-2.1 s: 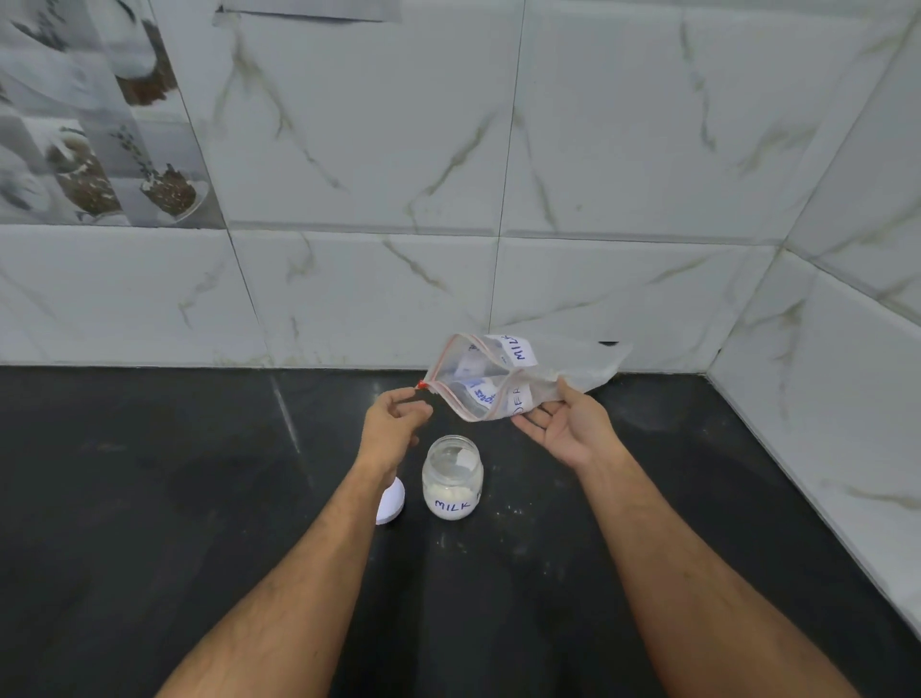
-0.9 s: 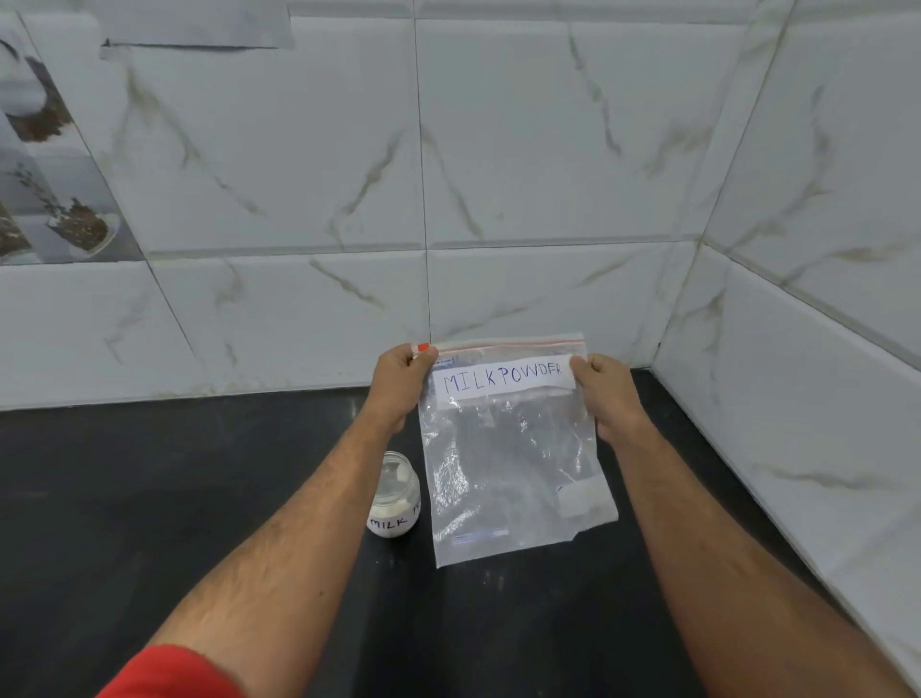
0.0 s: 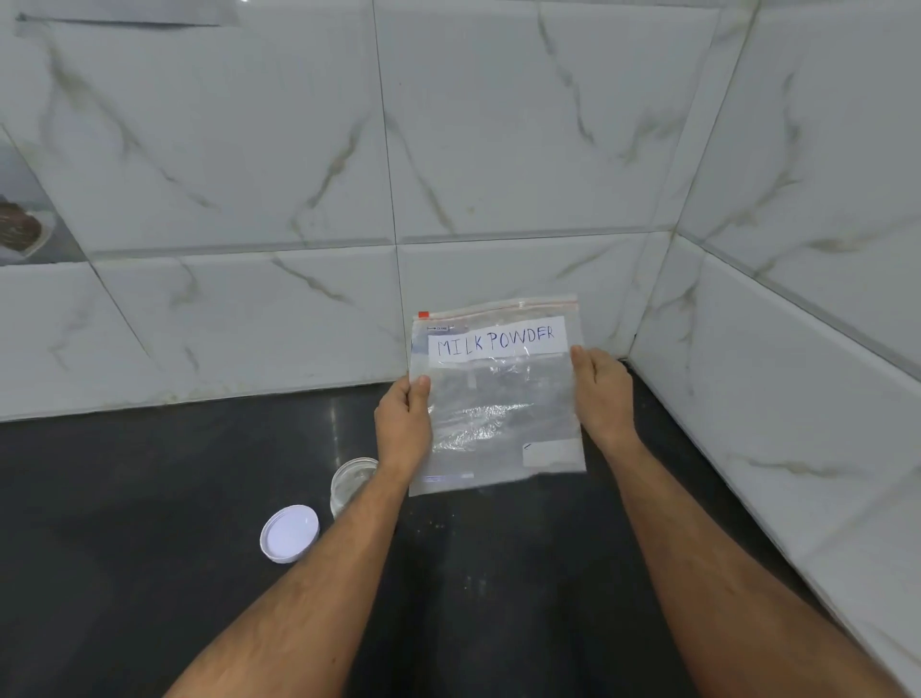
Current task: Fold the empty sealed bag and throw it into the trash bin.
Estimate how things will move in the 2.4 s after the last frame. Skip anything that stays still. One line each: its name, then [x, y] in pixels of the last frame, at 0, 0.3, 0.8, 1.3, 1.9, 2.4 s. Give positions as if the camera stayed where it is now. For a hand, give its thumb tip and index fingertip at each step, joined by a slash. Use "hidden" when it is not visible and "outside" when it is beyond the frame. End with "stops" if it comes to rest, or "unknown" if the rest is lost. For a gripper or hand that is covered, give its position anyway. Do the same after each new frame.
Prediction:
clear zip bag labeled milk powder: [498, 396] [499, 399] [492, 414] [504, 425] [508, 457] [533, 493]
left hand: [421, 377]/[425, 405] [428, 377]/[436, 385] [436, 394]/[428, 387] [430, 403]/[430, 387] [447, 436]/[454, 433] [475, 447]/[478, 425]
right hand: [579, 347]/[578, 379] [576, 341]/[576, 372] [554, 399]/[554, 381] [561, 416]/[560, 400] [581, 411]/[571, 392] [602, 482]/[590, 477]

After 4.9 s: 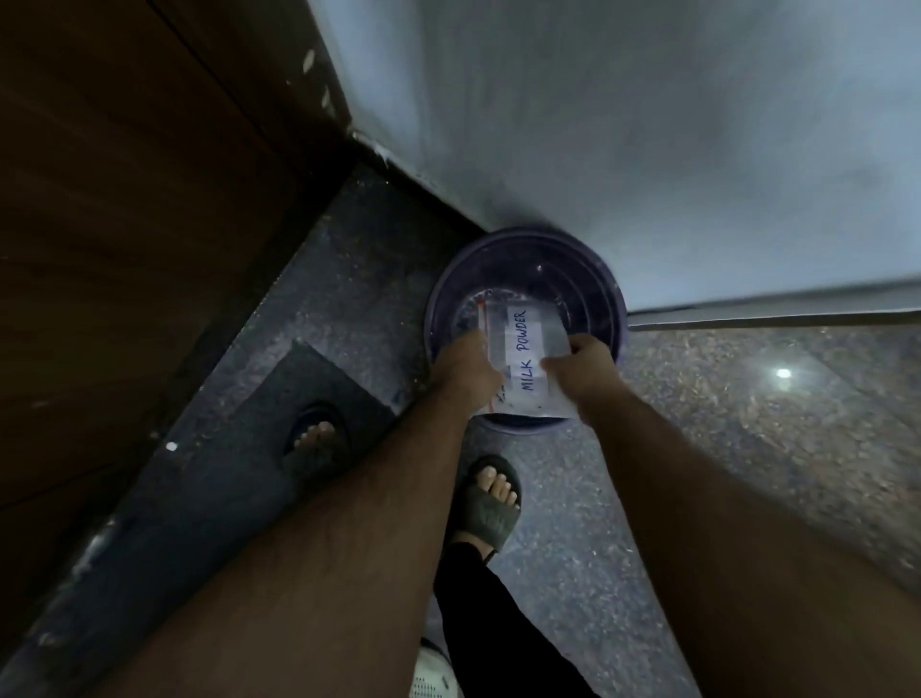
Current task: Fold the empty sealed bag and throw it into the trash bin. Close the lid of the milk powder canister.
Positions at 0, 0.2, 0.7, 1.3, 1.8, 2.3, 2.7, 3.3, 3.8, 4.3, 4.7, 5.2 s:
left hand: [505, 373]/[484, 344] [509, 369]/[494, 352] [462, 335]/[424, 252] unknown
right hand: [547, 366]/[555, 352] [559, 366]/[574, 344] [555, 308]/[572, 273] unknown

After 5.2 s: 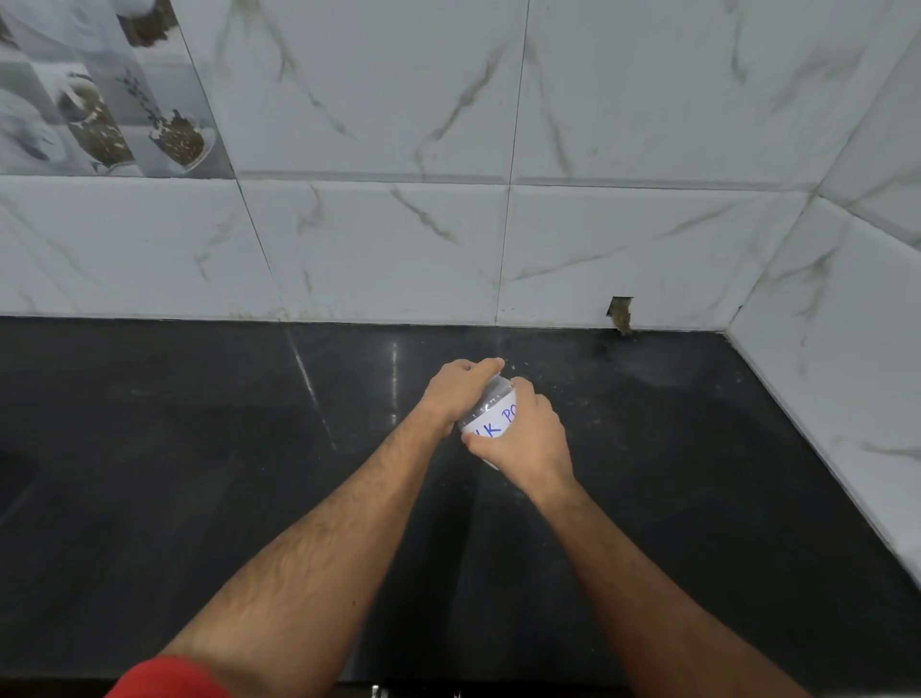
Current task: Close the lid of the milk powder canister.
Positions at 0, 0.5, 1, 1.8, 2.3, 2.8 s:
clear labeled milk powder jar: [489, 414] [509, 409] [500, 398] [488, 416] [482, 441] [482, 393]
round white jar lid: [479, 374] [502, 363] [494, 360] [490, 367] [479, 400] [482, 363]
left hand: [503, 361]/[497, 380] [480, 373]/[472, 359] [525, 348]/[506, 379] [510, 372]/[500, 371] [455, 408]/[467, 421] [465, 373]/[465, 364]
right hand: [463, 437]/[508, 382] [487, 412]/[518, 378] [469, 415]/[518, 371] [462, 428]/[503, 380] [462, 456]/[499, 413] [481, 413]/[494, 368]

